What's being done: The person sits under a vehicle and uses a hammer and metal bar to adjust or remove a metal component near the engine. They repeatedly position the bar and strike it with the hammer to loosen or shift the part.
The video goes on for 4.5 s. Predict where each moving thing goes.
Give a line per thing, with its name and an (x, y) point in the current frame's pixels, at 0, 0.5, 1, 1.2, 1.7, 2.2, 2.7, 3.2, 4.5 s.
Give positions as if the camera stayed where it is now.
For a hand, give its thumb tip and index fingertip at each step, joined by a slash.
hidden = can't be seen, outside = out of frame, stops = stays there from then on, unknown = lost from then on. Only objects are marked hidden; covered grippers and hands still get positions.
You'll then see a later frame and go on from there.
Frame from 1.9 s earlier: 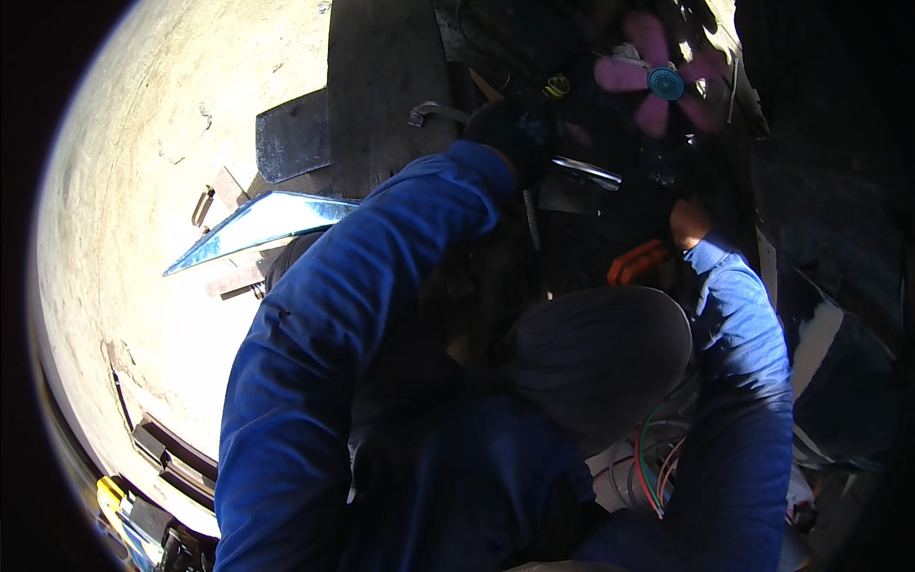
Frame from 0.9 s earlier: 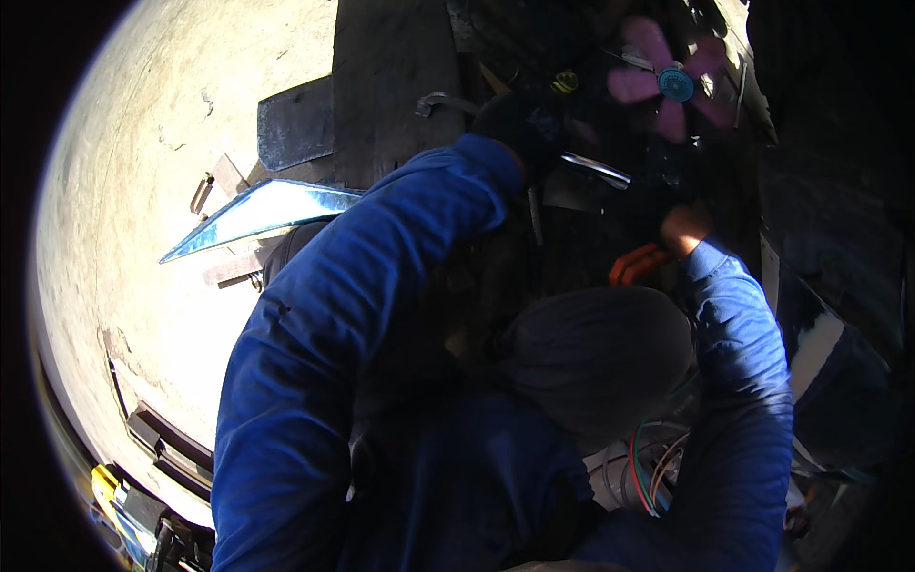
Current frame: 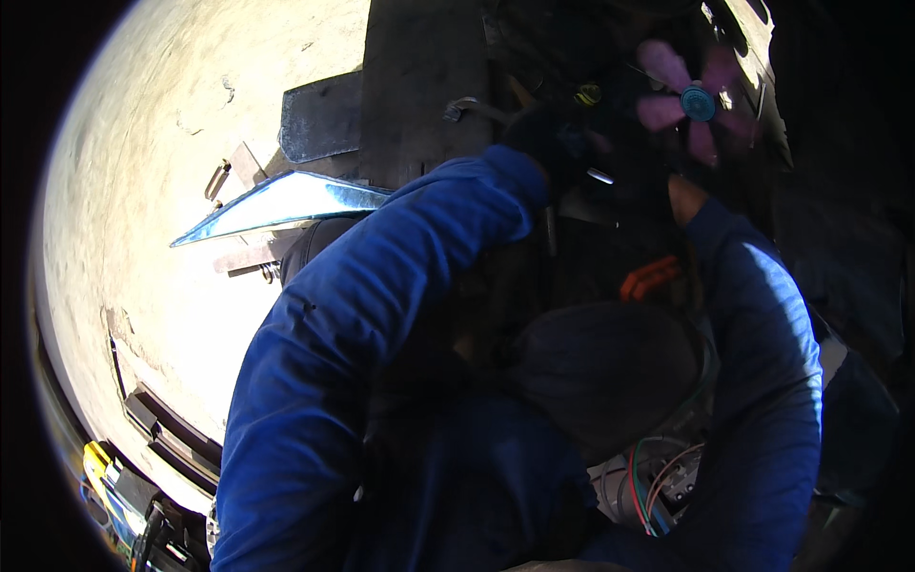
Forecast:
shiny tapered sheet-metal panel: (315, 196) (315, 196) (315, 196) (315, 196) (315, 196) (315, 196) (315, 196) (315, 196) (339, 188)
left hand: (582, 165)/(575, 148) (577, 163)/(577, 153) (571, 159)/(575, 151) (575, 156)/(580, 148) (598, 137)/(600, 151) (594, 148)/(604, 136) (588, 127)/(593, 112) (563, 109)/(563, 88) (327, 217)/(324, 173)
right hand: (582, 185)/(566, 157) (637, 216)/(627, 180) (624, 222)/(622, 189) (639, 215)/(632, 177) (581, 189)/(566, 157) (608, 191)/(609, 156) (535, 231)/(529, 205) (514, 223)/(502, 205) (466, 201)/(463, 199)

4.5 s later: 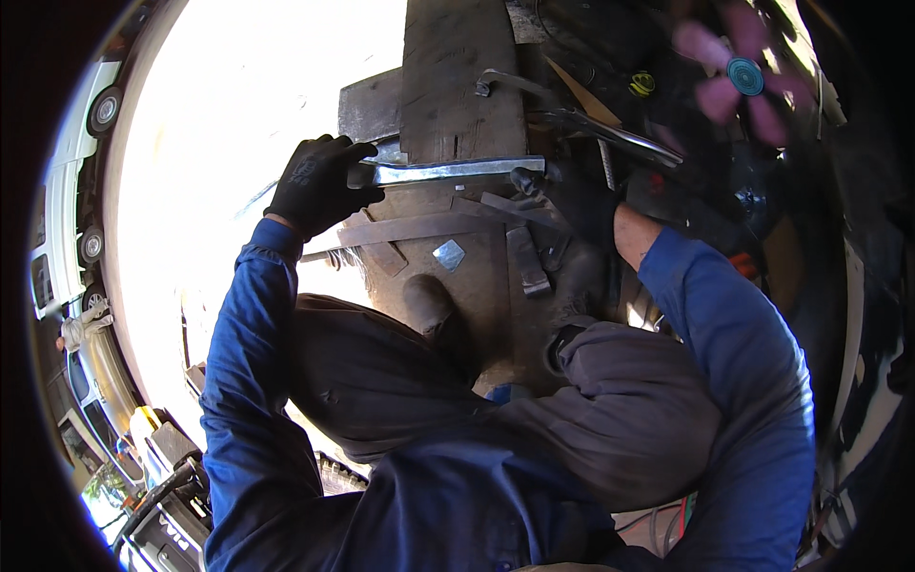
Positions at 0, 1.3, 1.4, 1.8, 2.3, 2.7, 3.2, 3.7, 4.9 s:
shiny tapered sheet-metal panel: (393, 172) (385, 179) (385, 180) (387, 181) (374, 189) (375, 189) (410, 180) (430, 180) (397, 166)
left hand: (375, 191)/(372, 152) (391, 197)/(381, 169) (394, 197)/(386, 167) (402, 198)/(386, 164) (379, 203)/(362, 176) (380, 205)/(365, 180) (410, 199)/(389, 178) (430, 195)/(406, 172) (380, 202)/(371, 185)
right hand: (511, 178)/(512, 180) (488, 181)/(498, 194) (496, 189)/(501, 192) (522, 191)/(515, 186) (490, 195)/(497, 194) (493, 197)/(508, 205) (541, 199)/(534, 194) (562, 200)/(566, 188) (551, 179)/(550, 161)

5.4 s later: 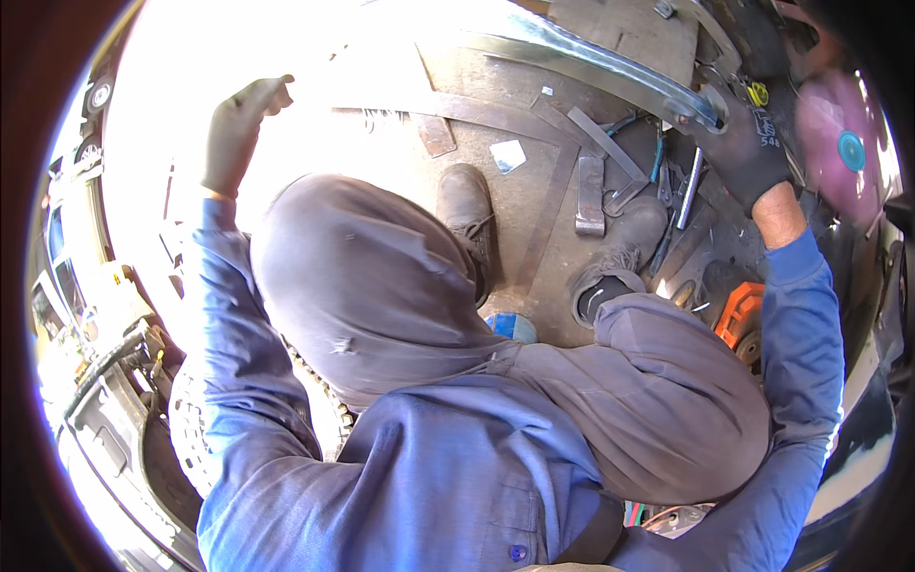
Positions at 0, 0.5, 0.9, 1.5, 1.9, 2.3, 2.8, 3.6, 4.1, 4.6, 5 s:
shiny tapered sheet-metal panel: (508, 34) (477, 25) (471, 15) (498, 26) (490, 23) (493, 18) (508, 28) (493, 23) (490, 22) (507, 31) (523, 38)
flat steel chisel bar: hidden hidden hidden hidden hidden hidden hidden hidden (194, 86) outside outside
left hand: (283, 105)/(292, 87) (444, 305)/(446, 296) (443, 328)/(444, 320) (428, 259)/(429, 246) (431, 164)/(438, 145) (544, 124)/(558, 103) (546, 118)/(547, 111) (365, 183)/(369, 173) (129, 126)/(135, 87) outside outside
right hand: (681, 120)/(693, 97) (695, 124)/(702, 111) (696, 145)/(704, 129) (674, 119)/(691, 96) (667, 108)/(685, 84) (678, 136)/(684, 100) (673, 144)/(694, 104) (657, 102)/(666, 82) (649, 113)/(675, 72) (662, 114)/(677, 84) (665, 138)/(680, 107)

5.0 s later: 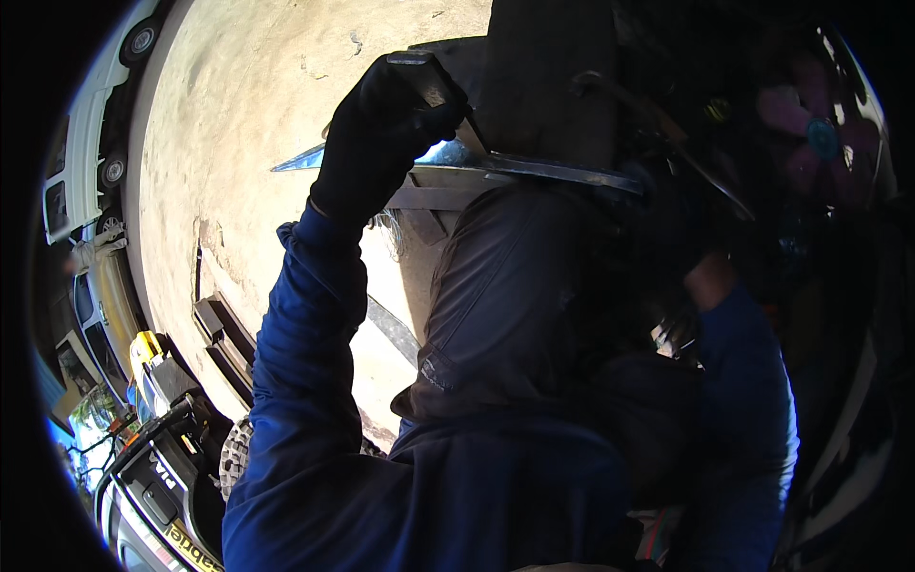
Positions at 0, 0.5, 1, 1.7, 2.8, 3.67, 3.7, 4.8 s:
flat steel chisel bar: (446, 103) (427, 126) (444, 121) (459, 103) (432, 78) (474, 106) (479, 104) (489, 110)
hammer with ribbed steel handle: (658, 246) (658, 246) (699, 200) (653, 274) (615, 248) (594, 259) (591, 259) hidden
left hand: (444, 107)/(443, 99) (446, 136)/(448, 110) (460, 141)/(461, 111) (445, 120)/(450, 113) (432, 105)/(448, 89) (454, 127)/(477, 125) (454, 127)/(478, 126) (482, 128)/(480, 124)
right hand: (612, 206)/(625, 168) (696, 215)/(704, 206) (700, 240)/(710, 237) (691, 340)/(690, 312) (649, 289)/(653, 265) (657, 293)/(659, 260) (658, 292)/(661, 257) (689, 286)/(689, 177)

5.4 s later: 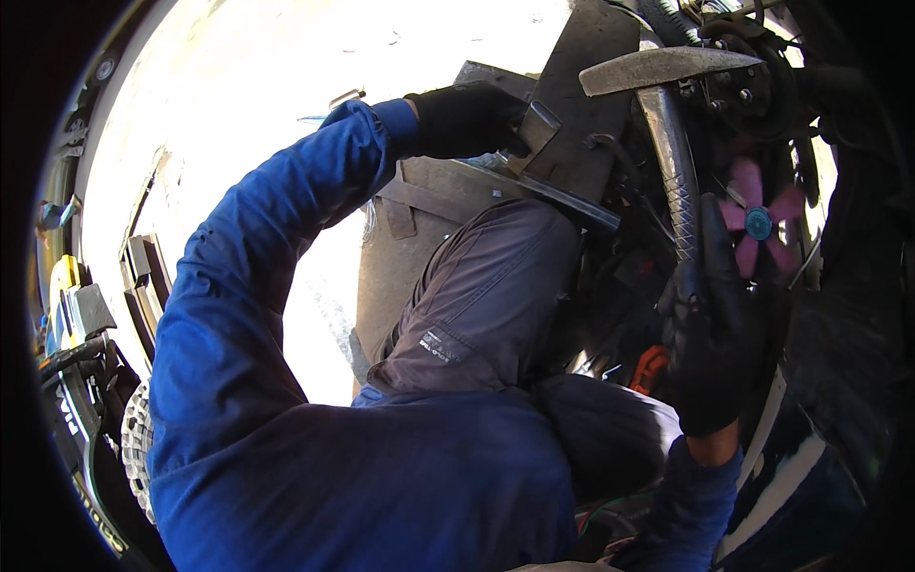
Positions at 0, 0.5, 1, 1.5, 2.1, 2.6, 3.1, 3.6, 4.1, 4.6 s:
flat steel chisel bar: (532, 139) (537, 136) (518, 127) (531, 131) (535, 145) (522, 134) (526, 137) (478, 123) (509, 136) (526, 142)
hammer with ribbed steel handle: (679, 179) (829, 168) (702, 180) (656, 170) (613, 205) (679, 218) (642, 214) (632, 254) (626, 258) (622, 216)
left hand: (519, 142)/(514, 140) (525, 145)/(520, 142) (514, 135)/(521, 133) (519, 138)/(517, 134) (532, 151)/(524, 148) (511, 146)/(517, 138) (517, 149)/(526, 143) (472, 138)/(478, 129) (498, 151)/(504, 148) (509, 149)/(520, 149)
right hand: (679, 292)/(692, 225) (735, 269)/(759, 214) (706, 279)/(718, 217) (671, 280)/(677, 216) (646, 280)/(665, 208) (678, 307)/(694, 258) (650, 310)/(659, 261) (642, 309)/(655, 266) (634, 317)/(644, 281) (634, 306)/(644, 250)

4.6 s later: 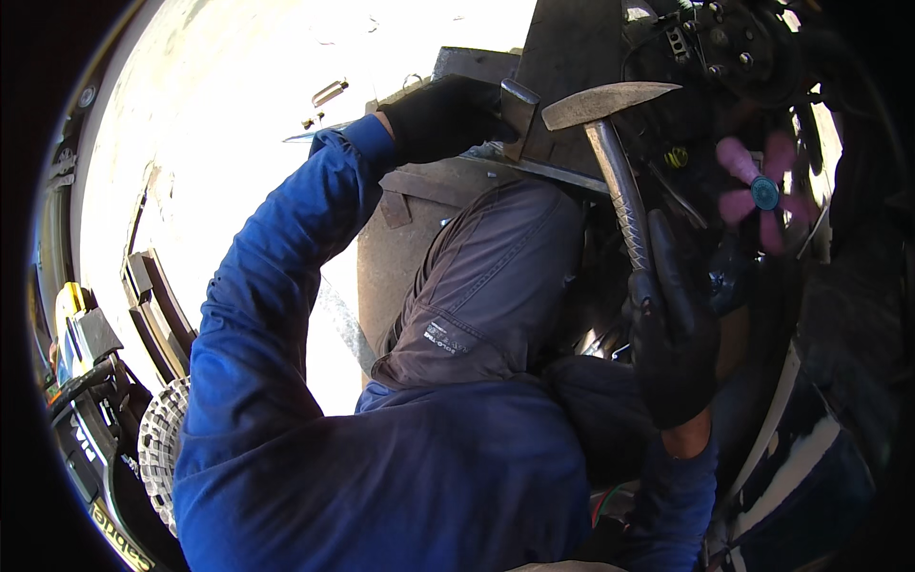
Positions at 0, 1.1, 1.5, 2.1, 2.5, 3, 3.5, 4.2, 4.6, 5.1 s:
flat steel chisel bar: (516, 119) (507, 118) (504, 110) (507, 109) (521, 124) (497, 107) (533, 119) (542, 120) (507, 111) (522, 124)
hammer with ribbed steel handle: (623, 193) (686, 233) (675, 224) (687, 168) (622, 169) (750, 138) (662, 156) (661, 164) (732, 179) (630, 178)
left hand: (498, 127)/(510, 127) (510, 133)/(509, 125) (505, 127)/(503, 113) (512, 125)/(509, 116) (523, 136)/(525, 128) (504, 120)/(500, 116) (524, 132)/(527, 118) (528, 136)/(529, 125) (510, 129)/(507, 119) (519, 136)/(532, 128)
right hand: (641, 289)/(649, 229) (685, 318)/(704, 258) (678, 311)/(695, 252) (700, 294)/(711, 222) (660, 273)/(660, 204) (754, 283)/(754, 212) (690, 284)/(695, 200) (684, 290)/(697, 220) (725, 320)/(743, 245) (669, 283)/(672, 214)

